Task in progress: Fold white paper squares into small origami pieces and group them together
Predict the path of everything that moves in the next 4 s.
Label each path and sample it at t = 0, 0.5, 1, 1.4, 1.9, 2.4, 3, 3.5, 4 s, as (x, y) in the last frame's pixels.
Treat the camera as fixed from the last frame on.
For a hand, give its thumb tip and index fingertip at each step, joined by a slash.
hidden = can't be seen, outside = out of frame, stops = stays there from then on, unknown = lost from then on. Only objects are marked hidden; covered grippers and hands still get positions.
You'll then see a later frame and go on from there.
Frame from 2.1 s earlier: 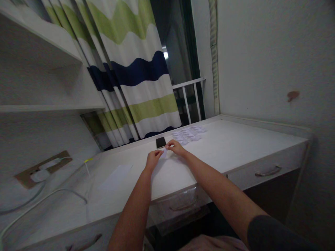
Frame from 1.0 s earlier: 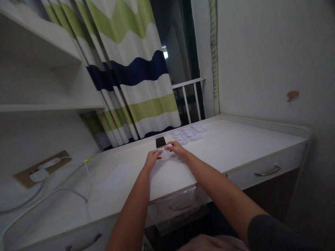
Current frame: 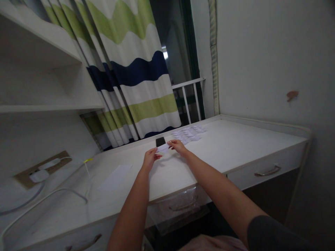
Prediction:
left hand: (158, 148)/(159, 149) (157, 147)/(159, 148) (164, 151)/(164, 150) (165, 152)/(163, 153) (164, 152)/(163, 152) (163, 152)/(160, 148) (166, 155)/(163, 148) (161, 154)/(162, 149) unknown
right hand: (167, 143)/(167, 145) (166, 144)/(169, 144) (164, 148)/(166, 140) (164, 150)/(162, 145) (163, 151)/(161, 146) (163, 150)/(161, 146) (167, 152)/(164, 150) (165, 153)/(162, 151) (168, 151)/(162, 149)

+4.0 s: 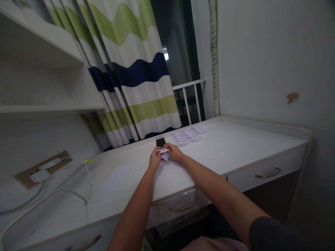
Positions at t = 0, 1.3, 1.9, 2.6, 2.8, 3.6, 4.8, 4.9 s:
right hand: (168, 152)/(163, 150) (165, 148)/(164, 150) (165, 146)/(165, 148) (165, 146)/(165, 149) (165, 147)/(165, 148) (162, 151)/(167, 150) (163, 154)/(164, 154) (163, 154)/(164, 154)

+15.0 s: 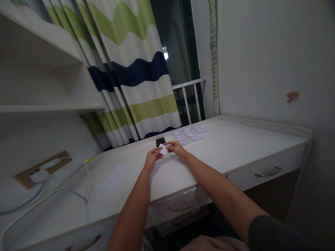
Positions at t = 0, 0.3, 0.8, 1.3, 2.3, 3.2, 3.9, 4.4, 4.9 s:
left hand: (161, 151)/(162, 149) (161, 151)/(162, 148) (163, 151)/(162, 148) (164, 152)/(161, 147) (163, 151)/(162, 149) (163, 152)/(163, 151) (167, 154)/(166, 153) (167, 156)/(167, 154) (167, 152)/(169, 152)
right hand: (165, 148)/(163, 145) (164, 147)/(163, 145) (165, 150)/(162, 148) (164, 151)/(162, 148) (164, 151)/(162, 148) (165, 151)/(165, 151) (164, 150)/(166, 151) (165, 147)/(168, 150) (163, 150)/(164, 148)

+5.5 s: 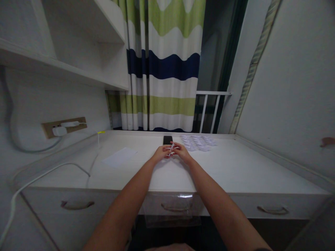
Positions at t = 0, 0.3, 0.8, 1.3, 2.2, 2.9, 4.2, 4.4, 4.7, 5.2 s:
left hand: (174, 151)/(174, 147) (172, 149)/(172, 146) (168, 145)/(169, 145) (172, 154)/(170, 143) (176, 156)/(176, 149) (173, 151)/(171, 152) (163, 141)/(162, 142) stops
right hand: (171, 150)/(170, 143) (171, 150)/(171, 146) (171, 149)/(169, 147) (172, 148)/(171, 149) (172, 148)/(171, 152) (171, 150)/(172, 152) (175, 142)/(178, 144) (174, 144)/(174, 144) (171, 148)/(174, 147) (169, 148)/(169, 148)

